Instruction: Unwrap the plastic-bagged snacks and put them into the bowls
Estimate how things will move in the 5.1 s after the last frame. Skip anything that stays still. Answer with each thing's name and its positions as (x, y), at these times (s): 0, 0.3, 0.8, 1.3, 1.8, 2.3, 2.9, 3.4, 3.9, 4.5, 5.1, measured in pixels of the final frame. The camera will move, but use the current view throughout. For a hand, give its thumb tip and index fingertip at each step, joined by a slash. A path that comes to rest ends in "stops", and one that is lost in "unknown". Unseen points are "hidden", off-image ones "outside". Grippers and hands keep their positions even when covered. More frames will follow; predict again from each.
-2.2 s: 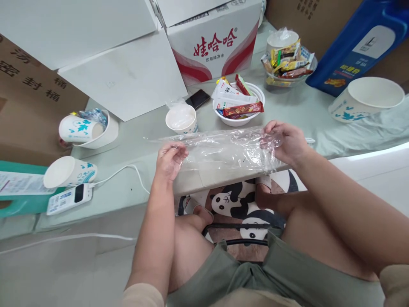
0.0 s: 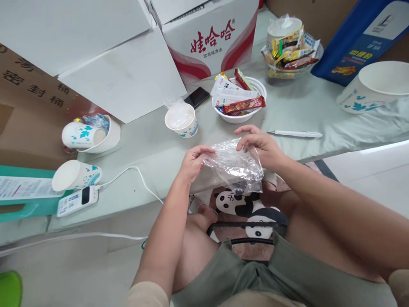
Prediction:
clear plastic wrap: (234, 165) (222, 156) (220, 153) (219, 156) (227, 159) (230, 147) (139, 76) (183, 112) (190, 120) (184, 127) (184, 127)
left hand: (212, 154)/(212, 152) (197, 144)/(203, 149) (217, 157)/(212, 148) (205, 149)/(206, 149) (213, 156)/(211, 145) (232, 151)/(231, 144) (146, 85)/(126, 78) (175, 116)/(176, 111) (187, 126)/(189, 124) (190, 141)/(178, 156) (145, 162)/(140, 153)
right hand: (243, 149)/(238, 151) (242, 136)/(243, 121) (228, 148)/(235, 141) (234, 146)/(230, 146) (234, 161)/(234, 161) (239, 150)/(235, 144) (234, 144)/(232, 139) (234, 149)/(231, 146) (234, 143)/(230, 140) (226, 153)/(248, 156) (163, 175)/(174, 179)

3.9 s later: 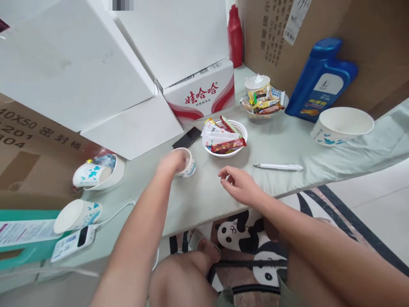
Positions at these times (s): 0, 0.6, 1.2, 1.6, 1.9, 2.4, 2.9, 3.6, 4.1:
clear plastic wrap: (185, 158) (178, 163) stops
white square dish: (111, 177) (111, 177) (111, 177) (111, 177) (116, 181) (144, 188) (143, 179) (143, 186) (145, 185)
paper cup with blue print: (90, 176) (90, 176) (90, 176) (90, 176) (90, 176) (90, 176) (149, 182) (157, 140) (163, 146)
left hand: (183, 163)/(184, 161) (183, 181)/(173, 195) (144, 200)/(140, 191) (123, 206)/(118, 201) (117, 208)/(114, 204) (109, 213)/(102, 209) (121, 201)/(120, 195) (126, 201)/(126, 199) (128, 199)/(126, 198)
right hand: (222, 180)/(219, 178) (215, 192)/(235, 195) (159, 213)/(169, 217) (115, 185)/(108, 183) (117, 188)/(119, 186) (142, 198)/(143, 193) (128, 200)/(126, 186) (140, 150)/(142, 133) (160, 154)/(159, 145)

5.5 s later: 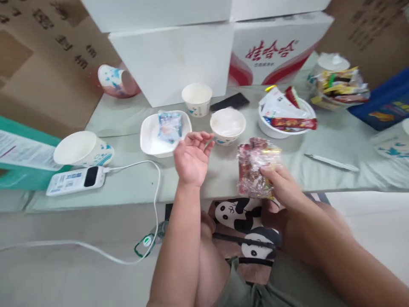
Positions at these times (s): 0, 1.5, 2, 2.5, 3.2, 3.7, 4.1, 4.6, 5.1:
bunch of red and yellow snack sticks: (259, 168) (259, 176) (265, 174) (269, 169) (273, 167) (275, 163) (276, 161) (278, 164) (275, 161)
clear plastic wrap: (258, 172) (260, 179) (266, 178) (270, 172) (273, 170) (275, 166) (277, 163) (278, 166) (275, 163)
clear bowl of snacks: (339, 90) (340, 66) (338, 48) stops
white pen-shaped craft knife: (332, 162) (332, 162) (332, 162) (327, 154) (331, 153) (375, 150) (321, 175) (330, 184) (363, 176)
left hand: (184, 133)/(201, 139) (265, 155)/(259, 151) (269, 155)/(266, 151) (277, 158)/(276, 153) (280, 155)/(279, 160) (282, 164)/(278, 154) (291, 176)/(283, 156) (286, 173)/(283, 166) (279, 165)/(279, 155)
right hand: (260, 164)/(251, 162) (350, 72)/(341, 74) (337, 69)/(332, 70) (335, 159)/(327, 154) (337, 159)/(328, 154) (367, 158)/(358, 153) (312, 183)/(312, 176) (314, 192)/(314, 190) (347, 182)/(343, 173)

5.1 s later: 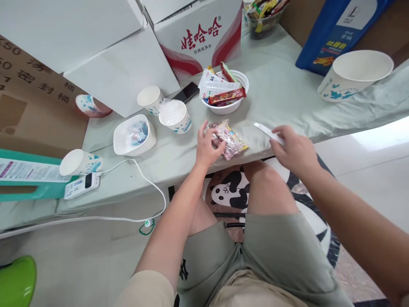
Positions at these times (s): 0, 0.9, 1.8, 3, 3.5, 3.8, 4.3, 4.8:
bunch of red and yellow snack sticks: (229, 140) (220, 146) (219, 147) (220, 148) (206, 150) (203, 149) (205, 145) (220, 132)
clear plastic wrap: (229, 142) (217, 148) (213, 148) (221, 142) (205, 150) (209, 157) (218, 158) (208, 153)
left hand: (222, 143)/(217, 134) (183, 149)/(184, 152) (192, 155)/(189, 141) (206, 157)/(209, 145) (195, 175)/(200, 178) (188, 175)/(194, 177) (189, 167)/(194, 169) (180, 166)/(185, 168)
right hand: (272, 143)/(272, 136) (258, 136)/(250, 140) (242, 135)/(239, 138) (226, 117)/(217, 117) (212, 163)/(214, 142) (217, 160)/(211, 145) (217, 152)/(214, 144) (219, 141)/(216, 131)

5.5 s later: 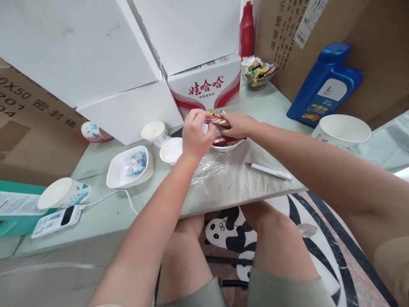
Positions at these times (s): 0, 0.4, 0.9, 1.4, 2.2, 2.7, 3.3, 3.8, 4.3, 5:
clear plastic wrap: (212, 175) (212, 175) (215, 179) (228, 202) (225, 210) (221, 213) (234, 204) (229, 207) (224, 201) (223, 198)
left hand: (208, 124)/(213, 118) (223, 124)/(223, 115) (206, 174)/(206, 160) (210, 178)/(207, 183) (184, 187)/(182, 187) (182, 189)/(182, 186) (193, 194)/(191, 185) (190, 190)/(188, 181) (184, 184)/(185, 187) (194, 193)/(190, 182)
right hand: (221, 135)/(218, 120) (225, 128)/(223, 116) (228, 185)/(222, 177) (256, 210)/(269, 227) (262, 188)/(265, 187) (254, 197)/(259, 191) (266, 193)/(271, 193) (267, 190)/(268, 183) (262, 191)/(263, 184) (251, 182)/(248, 182)

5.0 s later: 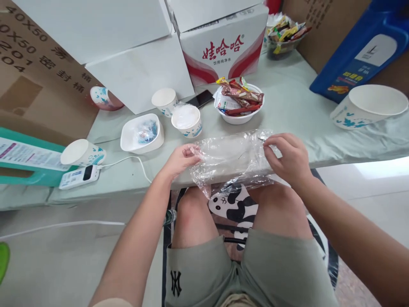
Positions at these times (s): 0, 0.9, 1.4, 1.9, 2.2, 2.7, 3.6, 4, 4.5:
clear plastic wrap: (233, 160) (224, 160) (223, 166) (236, 153) (238, 163) (236, 193) (242, 183) (243, 175) (240, 174)
left hand: (204, 156)/(200, 147) (197, 150)/(196, 146) (200, 156)/(193, 136) (194, 154)/(204, 156) (232, 177)/(231, 176) (234, 177)/(234, 168) (227, 165)/(231, 169) (238, 175)/(235, 170) (219, 162)/(223, 165)
right hand: (263, 148)/(259, 148) (255, 171)/(248, 163) (232, 161)/(223, 144) (239, 175)/(248, 181) (243, 182)/(241, 182) (245, 183)/(235, 176) (262, 169)/(259, 154) (248, 170)/(248, 163) (257, 160)/(252, 167)

